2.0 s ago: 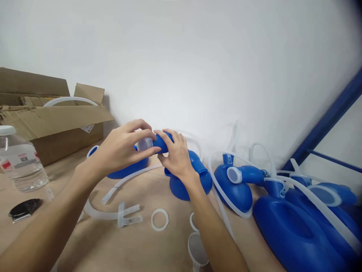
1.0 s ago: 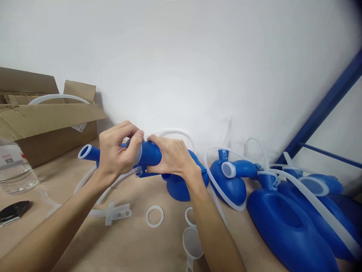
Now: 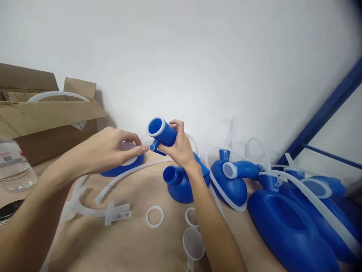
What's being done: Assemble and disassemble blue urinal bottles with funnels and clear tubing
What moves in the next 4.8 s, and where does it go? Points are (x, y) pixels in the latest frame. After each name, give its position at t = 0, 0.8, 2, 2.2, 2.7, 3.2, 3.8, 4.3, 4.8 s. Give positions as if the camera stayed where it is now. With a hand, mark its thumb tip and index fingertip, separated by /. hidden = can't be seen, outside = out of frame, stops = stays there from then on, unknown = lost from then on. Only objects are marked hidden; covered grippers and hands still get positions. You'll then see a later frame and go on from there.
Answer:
blue funnel with hook: (165, 133) (170, 130) (162, 137) (161, 141) (166, 131) (156, 132) (132, 119) (133, 120) (148, 146)
translucent lid with strap: (129, 153) (145, 145) (159, 218) stops
large white ring: (156, 127) (161, 122) (152, 133) (149, 139) (133, 230) stops
clear hose with bottle cap: (90, 212) (90, 212) (90, 212) (90, 212) (90, 212) (90, 212) (90, 212) (178, 128) (173, 135)
left hand: (148, 144)/(140, 147) (156, 142)/(155, 140) (158, 142)/(148, 141) (155, 146)/(143, 149) (155, 187)/(158, 187) (155, 137)/(146, 114) (118, 114)/(107, 101) (118, 115)/(112, 106) (140, 153)/(139, 139)
right hand: (157, 145)/(166, 123) (162, 138)/(169, 119) (158, 147)/(157, 126) (157, 149)/(152, 130) (160, 142)/(163, 116) (147, 145)/(159, 108) (164, 123)/(153, 127) (168, 123)/(162, 128) (179, 127)/(176, 130)

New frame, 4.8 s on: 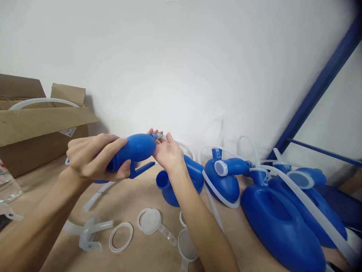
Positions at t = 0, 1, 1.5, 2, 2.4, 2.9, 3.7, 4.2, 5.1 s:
blue funnel with hook: (135, 149) (148, 151) (150, 154) (127, 144) (107, 139) (120, 144) (123, 144) (136, 145) (136, 145)
clear hose with bottle cap: (162, 137) (176, 140) (182, 141) (187, 131) (167, 126) (155, 134) (156, 135) (154, 136) (106, 143)
small white ring: (73, 157) (73, 157) (73, 157) (73, 157) (73, 157) (73, 157) hidden hidden (85, 155)
left hand: (127, 157)/(125, 142) (135, 157)/(141, 140) (132, 174)/(141, 153) (120, 129)/(120, 145) (114, 137)/(103, 128) (128, 150)/(123, 138) (121, 151)/(116, 134) (96, 151)/(76, 156) (100, 148)/(86, 154)

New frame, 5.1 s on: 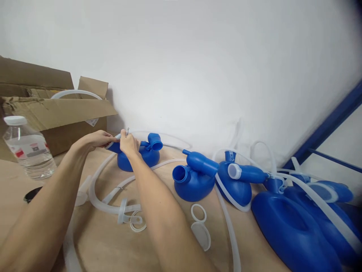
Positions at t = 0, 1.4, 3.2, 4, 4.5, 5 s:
clear hose with bottle cap: (126, 134) (190, 101) (192, 232) (201, 233) (203, 238) (223, 259)
small white ring: (111, 144) (127, 142) (180, 202) stops
blue urinal bottle: (194, 184) (194, 184) (194, 184) (194, 184) (194, 184) (201, 178)
left hand: (121, 139)/(110, 143) (143, 151)/(128, 152) unknown
right hand: (123, 129)/(121, 139) (188, 86)/(186, 92) outside (215, 212)/(210, 199) (224, 218)/(210, 205) (247, 185)/(251, 162)

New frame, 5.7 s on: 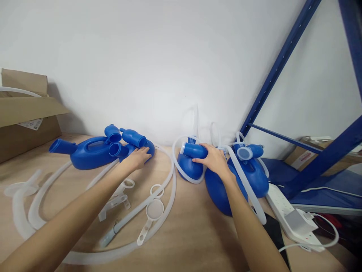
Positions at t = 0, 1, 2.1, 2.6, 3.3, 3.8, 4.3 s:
blue urinal bottle: (135, 152) (126, 149) stops
blue funnel with hook: (195, 151) (180, 154) (180, 149) (180, 150) (175, 155) (176, 146) (172, 151)
small translucent lid with strap: (183, 149) (166, 152) (159, 148) (150, 165) (150, 165) (153, 159) (154, 159)
small white ring: hidden hidden (168, 145) (166, 146) (158, 150) hidden hidden
left hand: (144, 161)/(152, 159) (166, 145)/(167, 141) (167, 140)/(168, 145) (170, 145)/(166, 149) (159, 155)/(162, 150) (164, 150)/(165, 155) (161, 159)/(164, 161)
right hand: (194, 157)/(198, 144) (178, 161)/(181, 145) (180, 156)/(184, 138) (180, 157)/(183, 140) (178, 161)/(178, 144) (178, 155)/(182, 138) (176, 158)/(177, 142)

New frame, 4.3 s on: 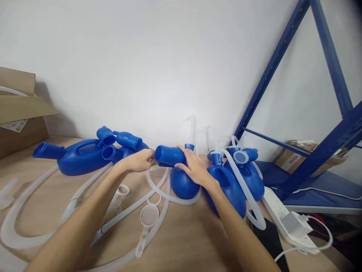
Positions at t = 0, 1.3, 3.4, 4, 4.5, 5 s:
blue funnel with hook: (171, 156) (177, 163) hidden (154, 137) (159, 139) (160, 132)
small translucent lid with strap: (154, 164) (152, 163) (120, 179) stops
clear hose with bottle cap: (176, 200) (176, 200) (168, 240) (176, 247) (185, 247) (189, 252)
left hand: (159, 163)/(162, 165) (157, 174)/(164, 155) unknown
right hand: (175, 162)/(176, 146) (183, 175)/(179, 156) (174, 147)/(173, 136) (171, 151)/(176, 138) (177, 148)/(186, 148) (204, 139)/(208, 145)

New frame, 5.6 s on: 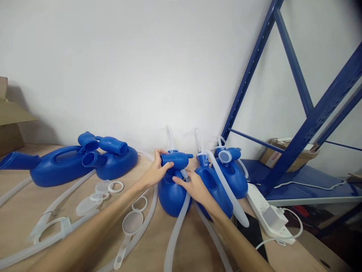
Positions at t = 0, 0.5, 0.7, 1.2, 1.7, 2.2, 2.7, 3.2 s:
left hand: (174, 162)/(167, 156) (167, 159)/(170, 154) (166, 161)/(172, 162) (164, 156)/(169, 150) (158, 157)/(165, 156) (165, 163)/(170, 161) (159, 164)/(165, 149) (161, 151)/(163, 151)
right hand: (173, 176)/(176, 178) (175, 179)/(176, 180) (175, 179)/(176, 180) (175, 180)/(178, 183) (174, 180)/(179, 184) stops

